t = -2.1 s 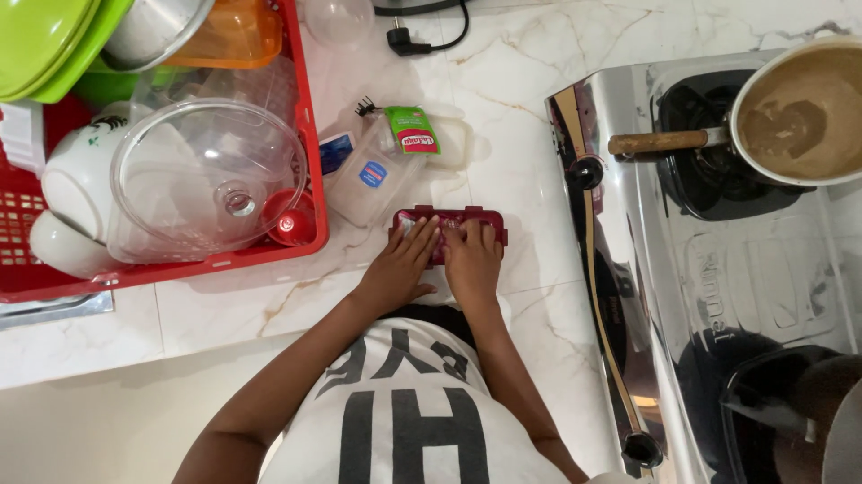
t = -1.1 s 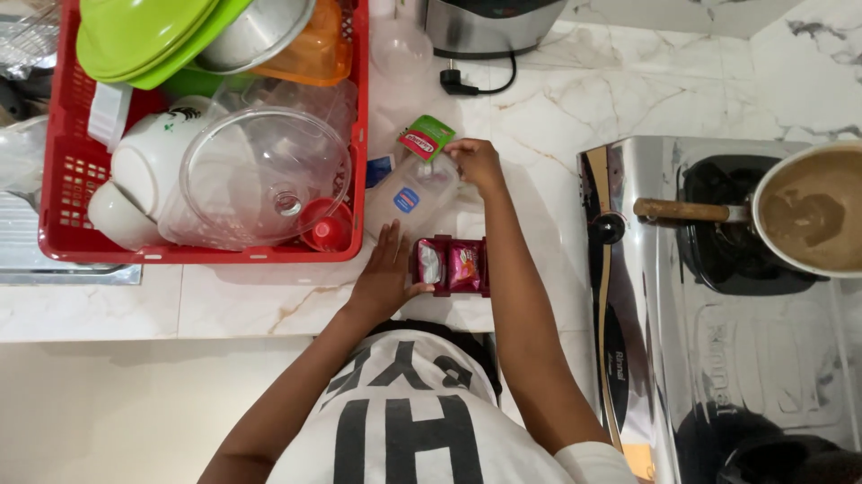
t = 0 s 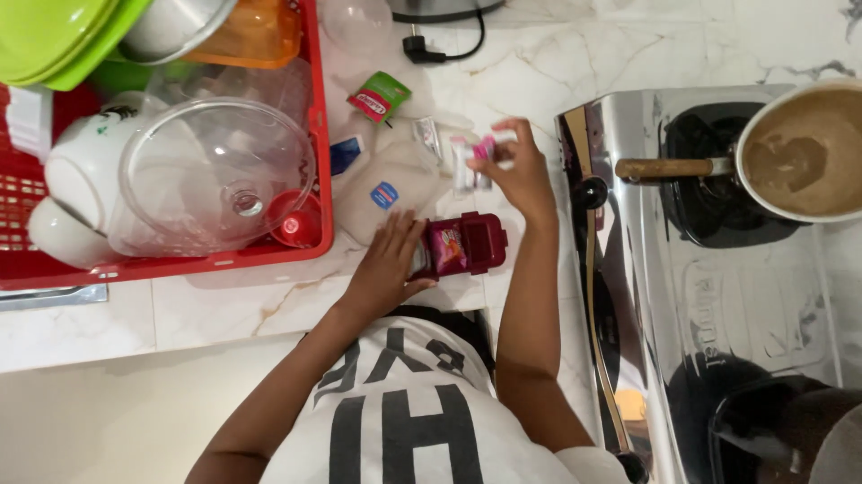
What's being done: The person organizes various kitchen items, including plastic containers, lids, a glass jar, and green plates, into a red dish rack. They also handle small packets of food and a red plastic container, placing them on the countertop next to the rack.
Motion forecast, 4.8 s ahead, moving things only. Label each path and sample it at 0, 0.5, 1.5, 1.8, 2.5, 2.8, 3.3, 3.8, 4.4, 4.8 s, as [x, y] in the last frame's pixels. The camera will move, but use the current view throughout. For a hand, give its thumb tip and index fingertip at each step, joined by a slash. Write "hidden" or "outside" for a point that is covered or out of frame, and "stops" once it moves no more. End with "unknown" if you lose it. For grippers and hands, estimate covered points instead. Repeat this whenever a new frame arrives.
maroon plastic container: [455, 246] [460, 242] [462, 241] [470, 253] [470, 253] [470, 253] [470, 253] [473, 247] [460, 258] [463, 252]
clear lid with blue label: [385, 194] [385, 194] [385, 194] [407, 176] [471, 225] [460, 245] [461, 246] [469, 249] [461, 258] [468, 254]
pink and white packet: [478, 159] [492, 235] [495, 238] [497, 242] [497, 242] [497, 242] [497, 242] [497, 242] [497, 242] [482, 219]
left hand: [436, 287]/[422, 219] [458, 292]/[471, 232] [462, 299]/[473, 232] [421, 205]/[400, 157] [471, 265]/[482, 188] [465, 285]/[481, 226] [466, 284]/[484, 222] [483, 293]/[502, 209] [458, 227]/[433, 215] [448, 221]/[444, 186]
right hand: [464, 162]/[494, 128] [485, 229]/[499, 210] [489, 229]/[509, 204] [509, 237]/[531, 220] [523, 241]/[543, 224] [523, 243]/[537, 225] [510, 247]/[517, 230] [505, 247]/[520, 230] [500, 217]/[508, 212] [488, 237]/[507, 211]

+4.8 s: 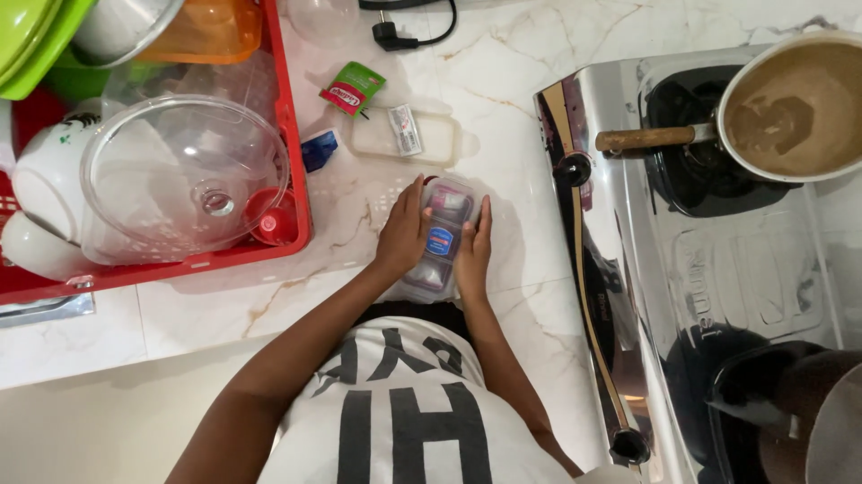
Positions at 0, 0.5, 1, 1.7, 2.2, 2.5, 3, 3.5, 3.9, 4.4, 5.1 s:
maroon plastic container: [435, 239] [442, 240] [446, 234] [418, 225] [400, 228] [394, 233] [388, 236] [397, 230] [410, 217] [400, 219] [409, 217]
clear lid with blue label: [436, 239] [446, 240] [454, 234] [452, 236] [489, 227] [473, 220] [440, 222] stops
clear locking lid with blue label: [404, 134] [404, 134] [404, 134] [404, 134] [404, 134] [404, 134] [371, 137] [406, 122] [405, 215] [392, 215] [398, 217]
pink and white packet: [448, 203] [456, 203] [457, 194] [420, 191] [394, 191] [387, 195] [385, 199] [382, 194] [385, 183] [385, 183] [394, 183]
left hand: [425, 211]/[419, 176] [430, 210]/[412, 185] [446, 223]/[436, 211] [426, 204]/[422, 210] [384, 193]/[378, 198] [388, 205]/[362, 188] [379, 222]/[356, 196] [384, 220]/[356, 192] [342, 199]/[344, 192] [366, 202]/[351, 195] [406, 218]/[369, 178]
right hand: [468, 224]/[486, 197] [464, 221]/[478, 203] [476, 216]/[478, 200] [495, 218]/[481, 209] [519, 200]/[511, 202] [485, 196]/[510, 178] [423, 161]/[422, 156] [479, 134]/[471, 132] [463, 214]/[460, 192] [415, 229]/[441, 198] [423, 231]/[450, 197]

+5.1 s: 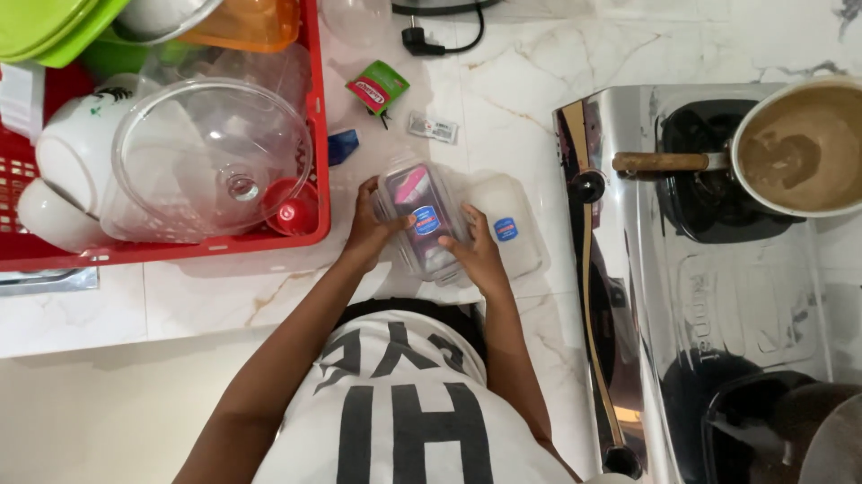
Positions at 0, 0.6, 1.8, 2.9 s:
maroon plastic container: [422, 221] [442, 228] [426, 226] [442, 221]
clear locking lid with blue label: [423, 221] [445, 241] [414, 256] [466, 249]
pink and white packet: [411, 186] [447, 214] [400, 221] [470, 204]
left hand: [419, 221]/[385, 178] [440, 228]/[420, 179] [346, 200]/[402, 202] [408, 214]/[432, 195]
right hand: [436, 235]/[464, 204] [458, 251]/[460, 231] [462, 257]/[453, 238] [495, 239]/[472, 239]

